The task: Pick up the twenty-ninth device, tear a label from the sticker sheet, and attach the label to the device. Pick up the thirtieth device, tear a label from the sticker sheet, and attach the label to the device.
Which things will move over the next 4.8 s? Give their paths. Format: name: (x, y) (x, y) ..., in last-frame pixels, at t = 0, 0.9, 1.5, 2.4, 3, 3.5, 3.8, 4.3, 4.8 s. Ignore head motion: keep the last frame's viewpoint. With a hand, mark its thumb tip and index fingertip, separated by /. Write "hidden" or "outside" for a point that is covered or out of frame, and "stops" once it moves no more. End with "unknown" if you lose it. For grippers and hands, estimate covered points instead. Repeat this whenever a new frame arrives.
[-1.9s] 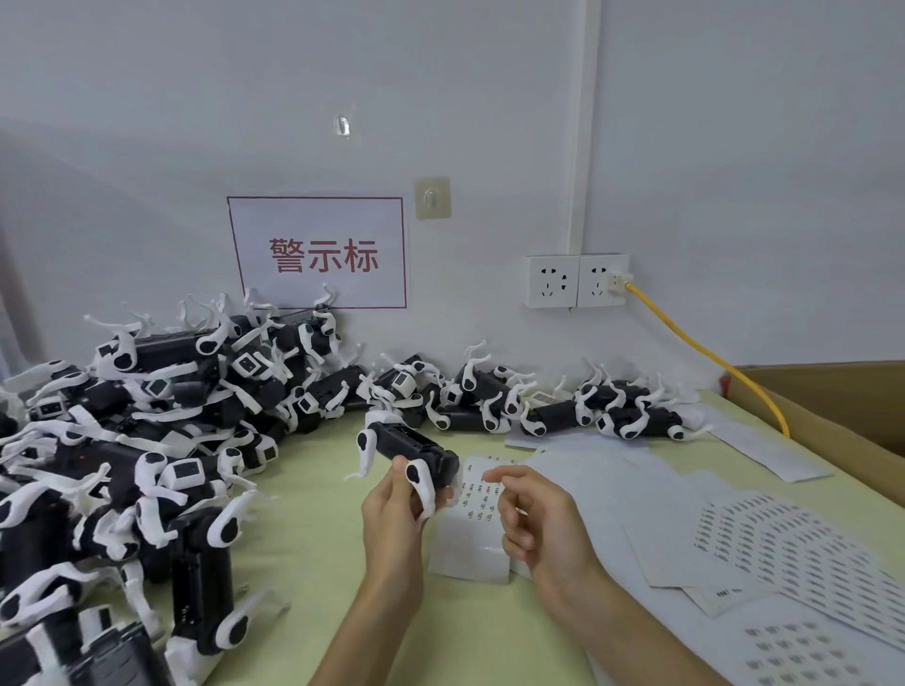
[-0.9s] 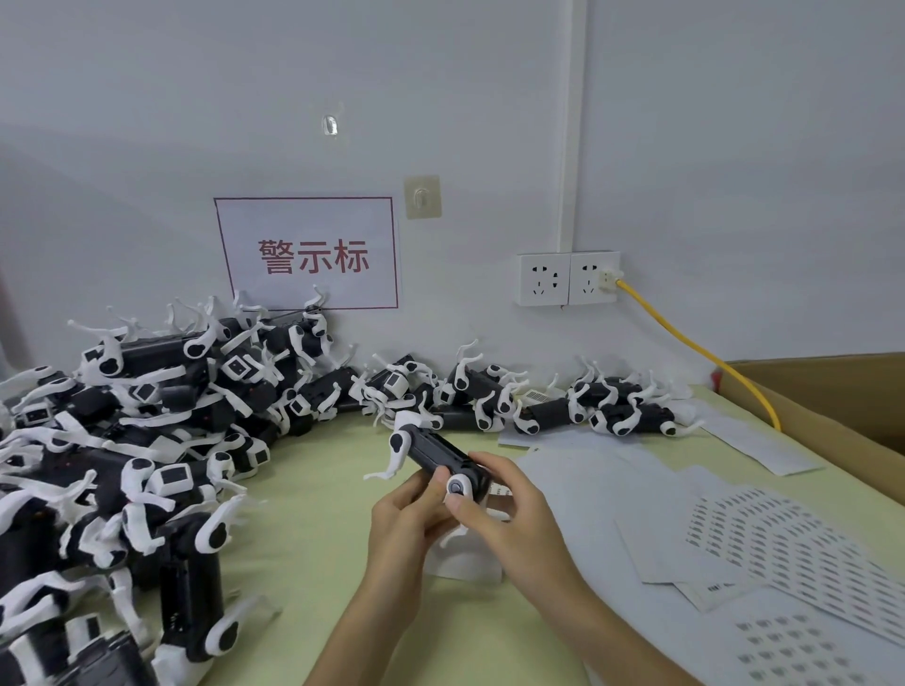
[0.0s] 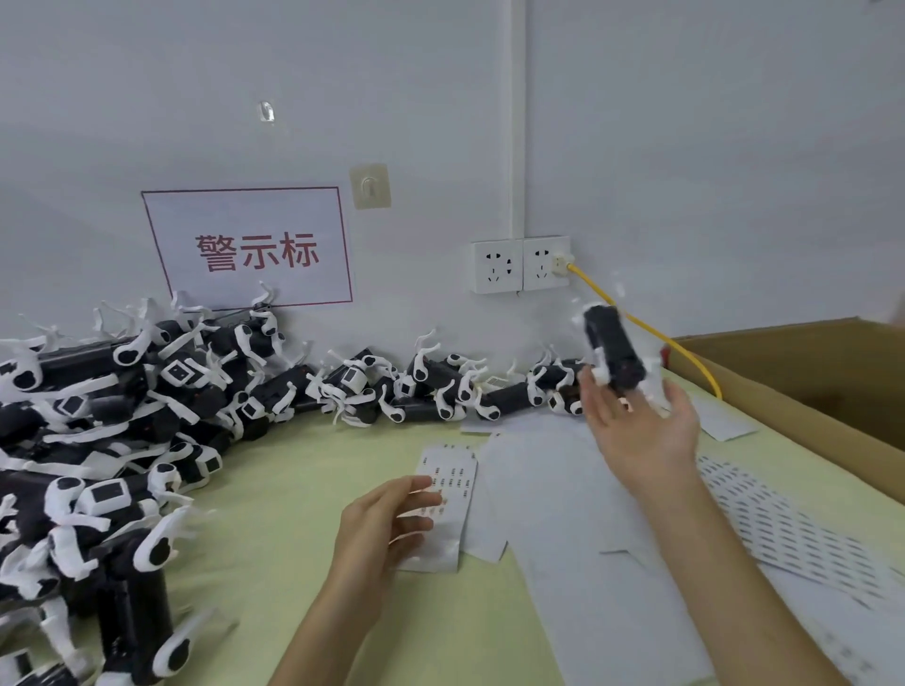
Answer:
black and white robot dog toy: (134, 611) (134, 611) (241, 552) (436, 439) (430, 447) (456, 464) (457, 469) (461, 467) (430, 447)
left hand: (410, 484)/(432, 486) (213, 451)/(243, 459) (312, 440)/(334, 523) (426, 495)/(446, 470) (421, 458)/(440, 439) (439, 481)/(457, 471) (440, 481)/(456, 472) (440, 482)/(460, 467) (413, 456)/(433, 434)
right hand: (651, 375)/(605, 370) (510, 430)/(498, 434) (486, 450)/(472, 458) (430, 494)/(459, 438) (434, 468)/(435, 443) (445, 457)/(453, 454) (451, 457)/(448, 460) (467, 431)/(446, 441) (449, 461)/(430, 425)

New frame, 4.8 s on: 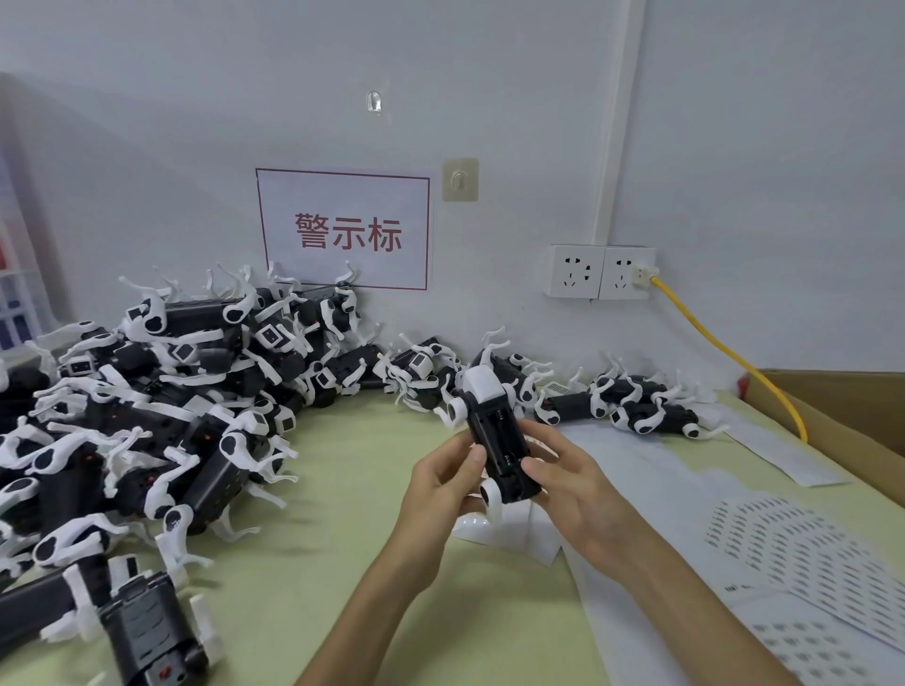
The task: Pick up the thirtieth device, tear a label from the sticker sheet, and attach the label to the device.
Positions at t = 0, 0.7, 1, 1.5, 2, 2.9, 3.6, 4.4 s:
black and white robot dog toy: (499, 440) (432, 437) (419, 442) (448, 446) (459, 451) (457, 448) (430, 438) (440, 449)
small white sticker sheet: (496, 518) (496, 518) (495, 491) (496, 522) (506, 532) (527, 531) (512, 514) (514, 523)
left hand: (483, 445)/(503, 427) (451, 439)/(461, 446) (427, 427)/(437, 441) (461, 440)/(486, 451) (472, 450)/(496, 469) (472, 444)/(496, 461) (442, 439)/(463, 445) (456, 449)/(477, 455)
right hand: (519, 456)/(502, 418) (508, 478)/(525, 440) (489, 524)/(489, 463) (482, 511)/(487, 512) (484, 513)/(496, 515) (500, 511)/(505, 523) (477, 545)/(477, 518) (504, 516)/(493, 521)

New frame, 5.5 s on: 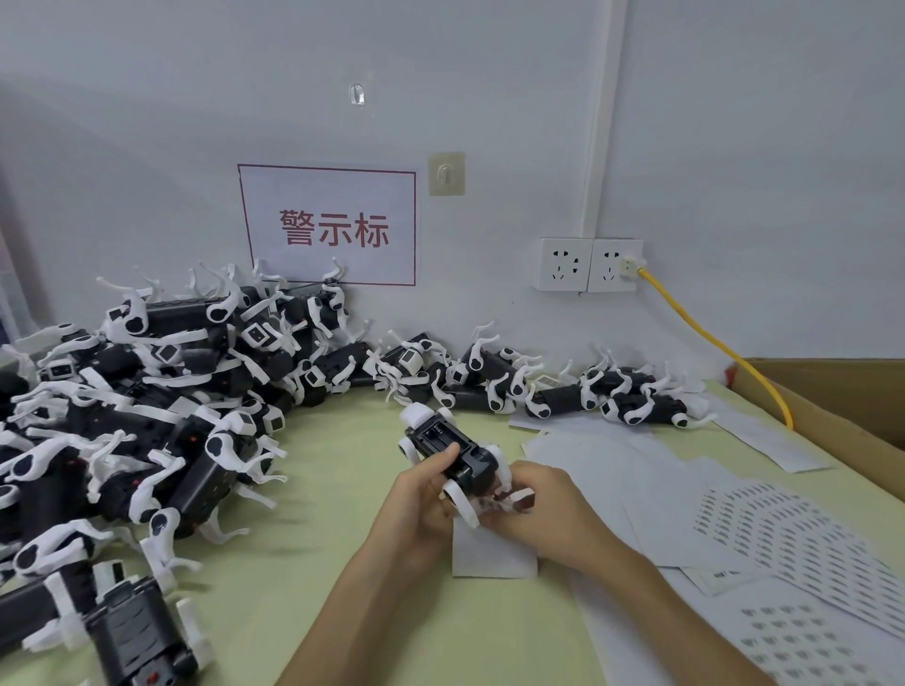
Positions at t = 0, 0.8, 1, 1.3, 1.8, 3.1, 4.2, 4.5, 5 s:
black and white robot dog toy: (451, 450) (454, 448) (463, 452) (464, 454) (464, 456) (425, 429) (430, 428) (430, 430) (423, 427)
left hand: (463, 449)/(490, 456) (473, 461)/(478, 458) (476, 459)/(484, 457) (476, 458)/(481, 465) (477, 459)/(481, 463) (427, 420)/(453, 431) (442, 427)/(475, 430) (442, 428)/(467, 431) (453, 432)/(447, 427)
right hand: (480, 513)/(480, 505) (483, 517)/(487, 507) (482, 515)/(501, 519) (484, 514)/(498, 526) (491, 510)/(488, 514) (482, 477)/(485, 463) (483, 476)/(481, 481) (481, 479)/(481, 485) (490, 474)/(491, 479)

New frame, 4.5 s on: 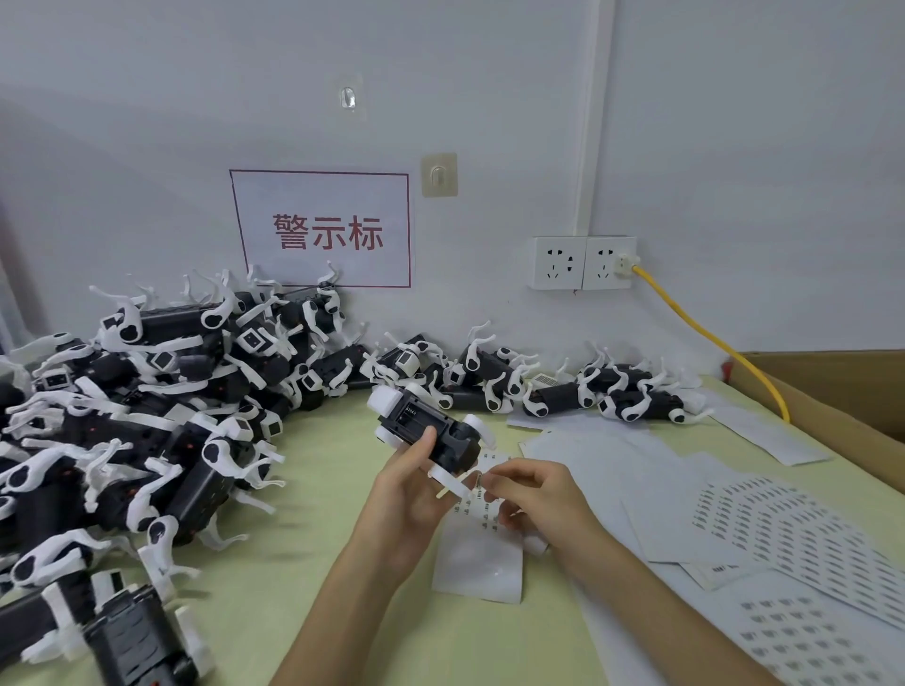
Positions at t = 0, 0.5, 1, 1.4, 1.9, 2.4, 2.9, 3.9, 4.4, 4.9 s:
black and white robot dog toy: (427, 431) (420, 429) (460, 428) (454, 436) (417, 421) (422, 421) (422, 423) (421, 426) stops
tiny white label: hidden (487, 476) (527, 399) (510, 398) (448, 431) stops
left hand: (439, 430)/(464, 431) (450, 433)/(444, 428) (449, 432)/(472, 431) (450, 430)/(469, 424) (431, 430)/(434, 428) (443, 437)/(440, 421) (447, 439)/(443, 428) (446, 439)/(442, 434) (446, 437)/(440, 437) (448, 442)/(434, 449)
right hand: (479, 479)/(479, 485) (488, 474)/(489, 479) (470, 474)/(516, 399) (479, 473)/(505, 400) (480, 495)/(442, 440) (470, 504)/(438, 437) (472, 500)/(437, 441) (474, 505)/(435, 443) (477, 514)/(437, 444) (473, 516)/(435, 448)

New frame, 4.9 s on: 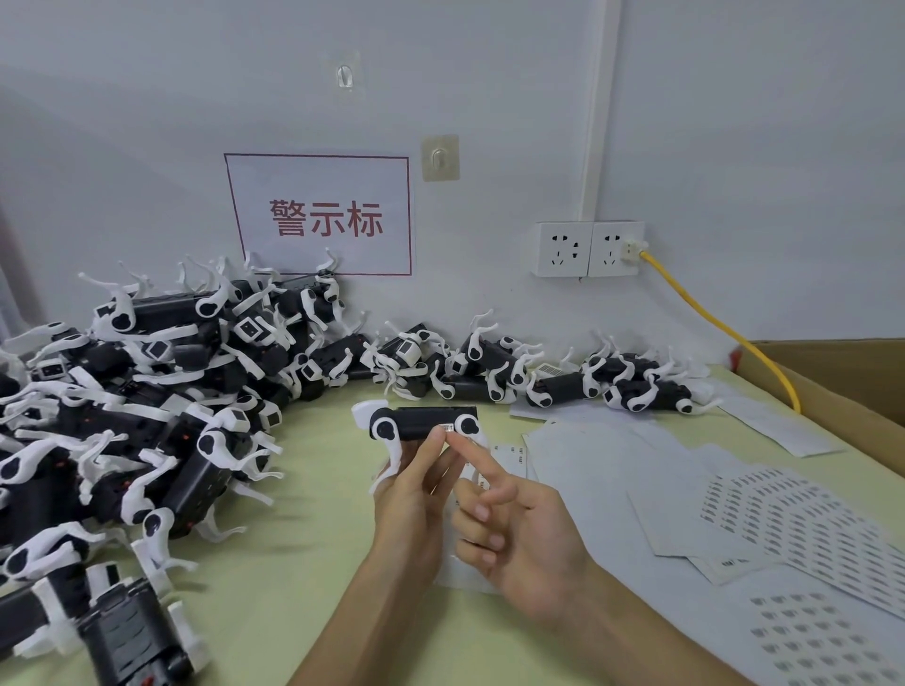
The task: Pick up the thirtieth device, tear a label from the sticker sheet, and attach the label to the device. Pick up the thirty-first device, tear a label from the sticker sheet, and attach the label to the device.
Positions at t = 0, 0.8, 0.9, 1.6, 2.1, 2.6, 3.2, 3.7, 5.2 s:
black and white robot dog toy: (421, 423) (397, 429) (374, 432) (439, 423) (451, 418) (462, 420) (506, 420) outside hidden
black and white robot dog toy: (651, 396) (651, 396) (651, 396) (651, 396) (651, 396) (651, 396) (651, 396) (651, 396) (568, 433)
left hand: (449, 434)/(435, 440) (411, 434)/(421, 447) (389, 431)/(402, 441) (455, 434)/(466, 440) (456, 437)/(475, 431) (472, 436)/(486, 429) (452, 465)/(465, 447) (438, 475)/(457, 465) (470, 472)/(482, 459)
right hand: (476, 509)/(436, 439) (455, 504)/(424, 441) (462, 496)/(428, 439) (479, 447)/(473, 417) (467, 457)/(483, 421) (465, 470)/(499, 411) (537, 417)/(519, 439) (736, 414)/(715, 396) (583, 370)/(581, 364)

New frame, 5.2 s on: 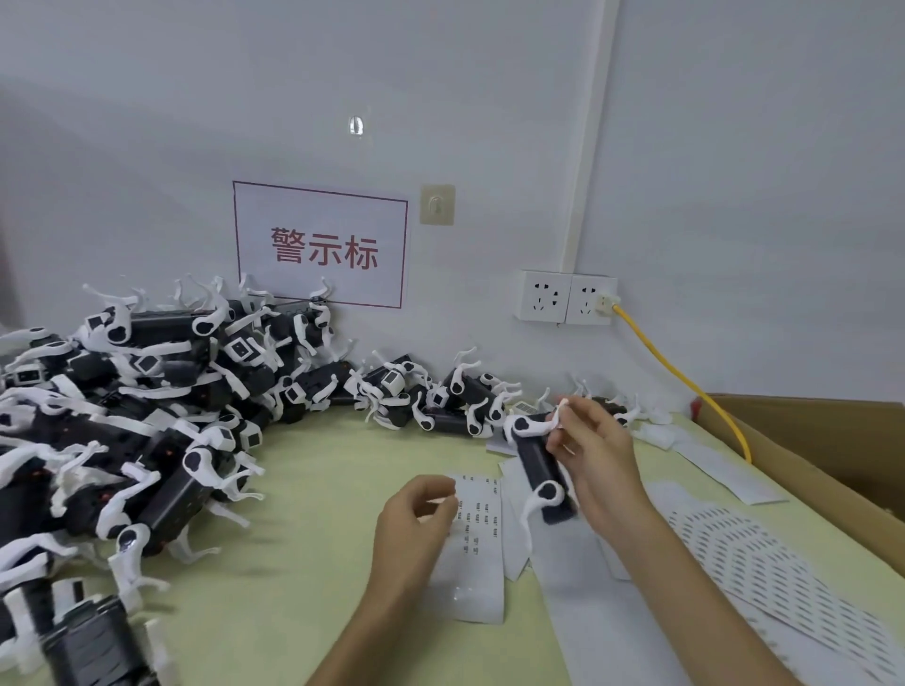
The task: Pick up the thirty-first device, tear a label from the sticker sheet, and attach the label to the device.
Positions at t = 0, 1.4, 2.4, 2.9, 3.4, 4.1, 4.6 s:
black and white robot dog toy: (542, 470) (616, 422) (586, 424) stops
black and white robot dog toy: (172, 502) (172, 502) (172, 502) (170, 498) (358, 407) (462, 486) (410, 461)
left hand: (447, 503)/(460, 490) (421, 471)/(443, 484) (423, 485)/(446, 493) unknown
right hand: (557, 411)/(557, 405) (609, 415)/(621, 421) (515, 386)/(530, 360) (164, 479)/(198, 426) (368, 393)/(387, 371) (490, 468)/(461, 414) (494, 464)/(478, 459)

